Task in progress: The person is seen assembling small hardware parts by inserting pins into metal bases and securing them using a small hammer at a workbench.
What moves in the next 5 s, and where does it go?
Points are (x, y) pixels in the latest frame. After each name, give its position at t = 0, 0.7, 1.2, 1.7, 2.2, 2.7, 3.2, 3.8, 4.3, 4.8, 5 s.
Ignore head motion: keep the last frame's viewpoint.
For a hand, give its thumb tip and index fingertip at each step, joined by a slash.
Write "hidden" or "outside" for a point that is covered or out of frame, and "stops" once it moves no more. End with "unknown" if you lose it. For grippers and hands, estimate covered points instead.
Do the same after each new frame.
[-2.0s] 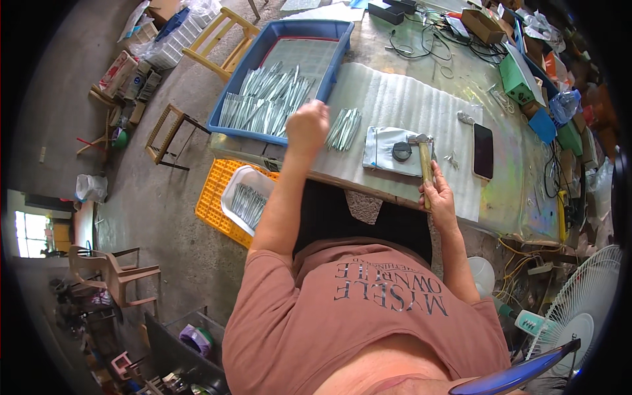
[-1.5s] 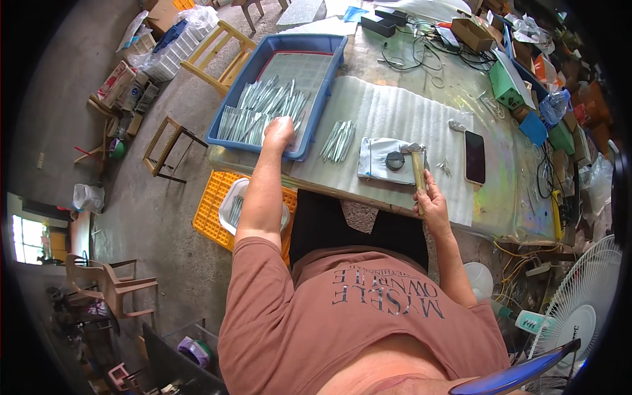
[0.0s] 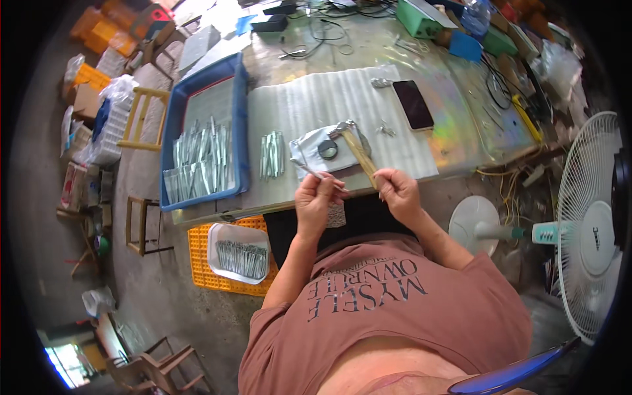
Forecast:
small hammer with wooden handle: (358, 151) (358, 151) (358, 151) (358, 151) (358, 151) (358, 151) (358, 151) (358, 151) (358, 151) (372, 123) (366, 126)
slim silver metal handle: (314, 174) (316, 181) (319, 183) (319, 169) (318, 169) (320, 171) (302, 159) (307, 142) (317, 142) (327, 143) (328, 141)
tiny metal pin: hidden hidden hidden (374, 156) (347, 185) (349, 184) (331, 169) hidden hidden hidden hidden
left hand: (329, 179)/(333, 179) (329, 186)/(332, 186) (331, 188)/(333, 185) (333, 176)/(338, 173) (329, 173)/(335, 171) (333, 176)/(339, 174) (318, 162)/(321, 159) (317, 143)/(319, 142) (324, 145)/(323, 144) (331, 147)/(325, 149) (330, 146)/(326, 148)
right hand: (379, 179)/(377, 177) (397, 130)/(398, 128) (398, 129)/(400, 126) (381, 160)/(378, 153) (356, 189)/(353, 175) (354, 185)/(356, 173) (355, 179)/(356, 168) (365, 181)/(365, 175) (375, 164)/(381, 151) (380, 153)/(379, 129) (386, 156)/(380, 122)

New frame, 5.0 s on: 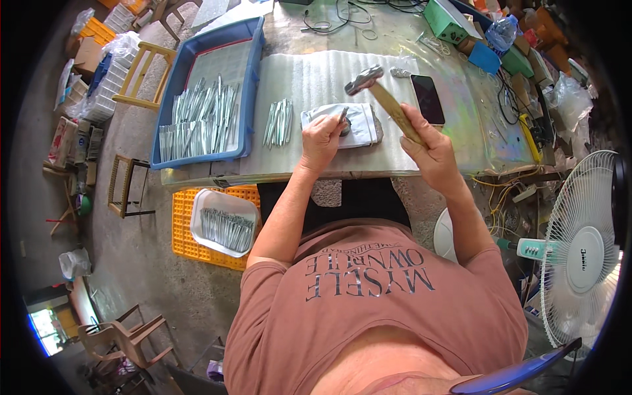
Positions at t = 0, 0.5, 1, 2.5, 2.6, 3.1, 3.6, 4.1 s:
small hammer with wooden handle: (392, 107) (386, 90) (483, 64) (391, 106) (388, 109) (370, 130) stops
slim silver metal handle: (342, 118) (345, 118) (345, 117) (346, 116) (344, 115) (279, 119) (277, 120) hidden
left hand: (343, 123)/(339, 125) (346, 122)/(342, 123) (346, 123)/(342, 124) (346, 122)/(343, 121) (346, 121)/(343, 120) (285, 126)/(280, 125) (287, 128)/(278, 132) (232, 117)/(230, 117)
right hand: (404, 141)/(403, 107) (415, 135)/(406, 100) (470, 128)/(476, 83) (407, 138)/(406, 110) (403, 140)/(402, 113) (377, 144)/(377, 126) (377, 148)/(377, 127) (389, 148)/(391, 128)

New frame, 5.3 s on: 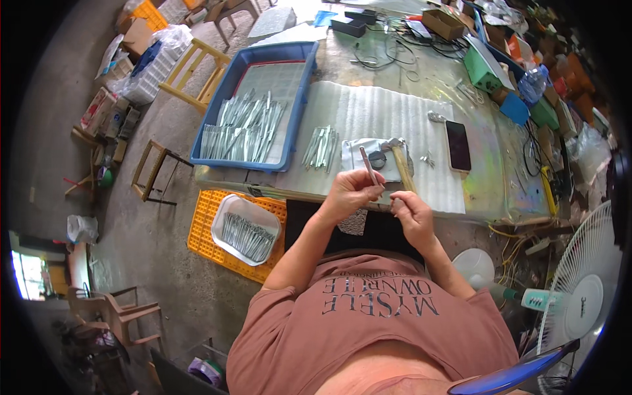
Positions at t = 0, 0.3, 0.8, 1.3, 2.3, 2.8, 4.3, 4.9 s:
slim silver metal handle: (370, 170) (375, 184) (365, 182) (366, 183) (373, 176) (372, 177) (358, 149) (361, 149)
tiny metal pin: hidden hidden hidden (434, 165) (397, 200) (396, 200) hidden hidden
left hand: (379, 187)/(381, 181) (387, 196)/(391, 195) (377, 190)/(380, 191) (377, 192)/(379, 193) (383, 182)/(389, 184) (382, 184)/(388, 187) (366, 152)/(368, 152) (368, 152)/(369, 152)
right hand: (398, 201)/(394, 198) (393, 207)/(391, 207) (437, 165)/(438, 163) (435, 169)/(436, 166) (403, 201)/(405, 192) (401, 202)/(404, 193) (405, 199)/(408, 192) (415, 199)/(417, 193)

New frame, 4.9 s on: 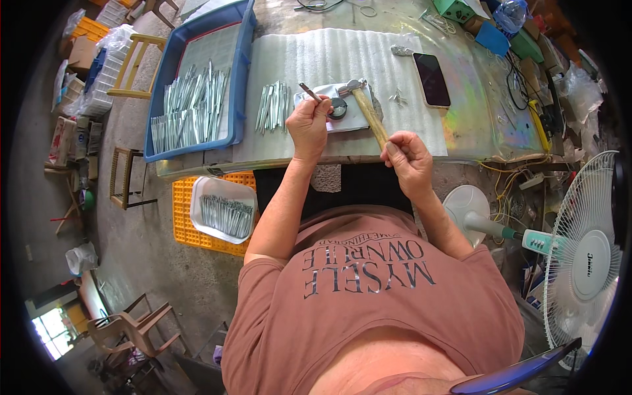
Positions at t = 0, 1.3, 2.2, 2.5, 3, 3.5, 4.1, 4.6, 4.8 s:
small hammer with wooden handle: (369, 113) (455, 44) (454, 33) (389, 96) (376, 102) (368, 113) stops
slim silver metal handle: (318, 99) (332, 102) (337, 101) (343, 100) (312, 84) (265, 110) (269, 103) hidden hidden
left hand: (326, 101)/(328, 100) (339, 105)/(333, 108) (340, 106)/(333, 110) (343, 105)/(339, 107) (320, 94)/(316, 91) (271, 117)/(267, 118) (279, 111)/(271, 114) (212, 115)/(212, 114) (213, 116)/(215, 115)
right hand: (389, 147)/(390, 140) (456, 120)/(458, 70) (478, 106)/(480, 47) (420, 130)/(409, 92) (393, 125)/(389, 103) (378, 131)/(379, 110) (396, 130)/(394, 116) (402, 134)/(398, 119) (405, 135)/(401, 120)

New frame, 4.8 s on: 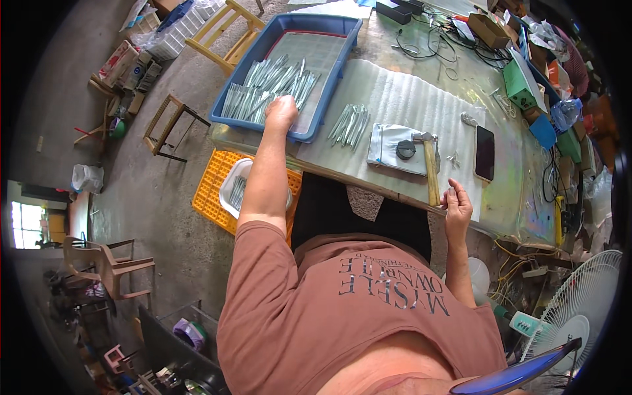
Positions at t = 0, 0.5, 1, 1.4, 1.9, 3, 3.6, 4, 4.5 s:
slim silver metal handle: hidden (311, 101) (383, 155) (402, 171) (391, 166) (394, 159) (396, 161) (390, 160) (386, 133)
left hand: (289, 109)/(290, 108) (318, 96)/(319, 93) (382, 149)/(387, 143) (412, 184)/(413, 182) (398, 175)/(399, 177) (402, 168)/(408, 169) (403, 170)/(408, 172) (402, 170)/(406, 170) (396, 140)/(398, 140)
right hand: (450, 193)/(451, 180) (451, 193)/(449, 182) (414, 190)/(407, 187) (415, 196)/(412, 198) (457, 167)/(458, 165) (421, 193)/(424, 184) (418, 190)/(422, 182) (419, 185)/(427, 173) (423, 189)/(428, 178)

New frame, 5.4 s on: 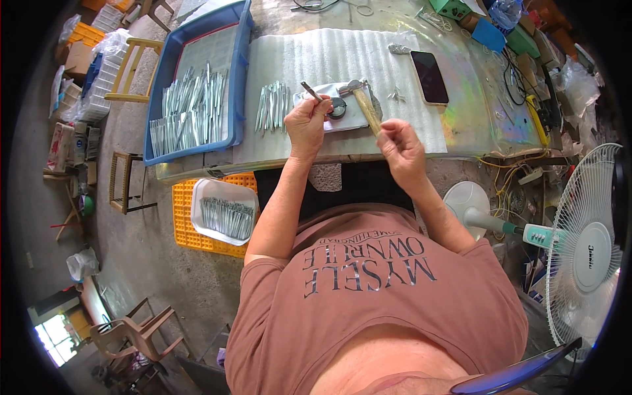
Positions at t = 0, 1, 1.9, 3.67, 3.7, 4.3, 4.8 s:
small hammer with wooden handle: (368, 111) (391, 98) (447, 54) (400, 90) (398, 91) (371, 113) (371, 115)
slim silver metal handle: (318, 98) (339, 97) (340, 100) (335, 86) (333, 83) (259, 98) (269, 106)
left hand: (327, 101)/(328, 100) (340, 106)/(337, 105) (342, 106)/(339, 107) (338, 94)/(332, 94) (336, 93)/(331, 91) (273, 109)/(274, 112) (275, 112)/(268, 114)
right hand: (380, 136)/(383, 127) (409, 133)/(407, 97) (448, 119)/(447, 69) (419, 125)/(416, 90) (416, 126)/(414, 93) (378, 125)/(374, 108) (383, 127)/(383, 108)

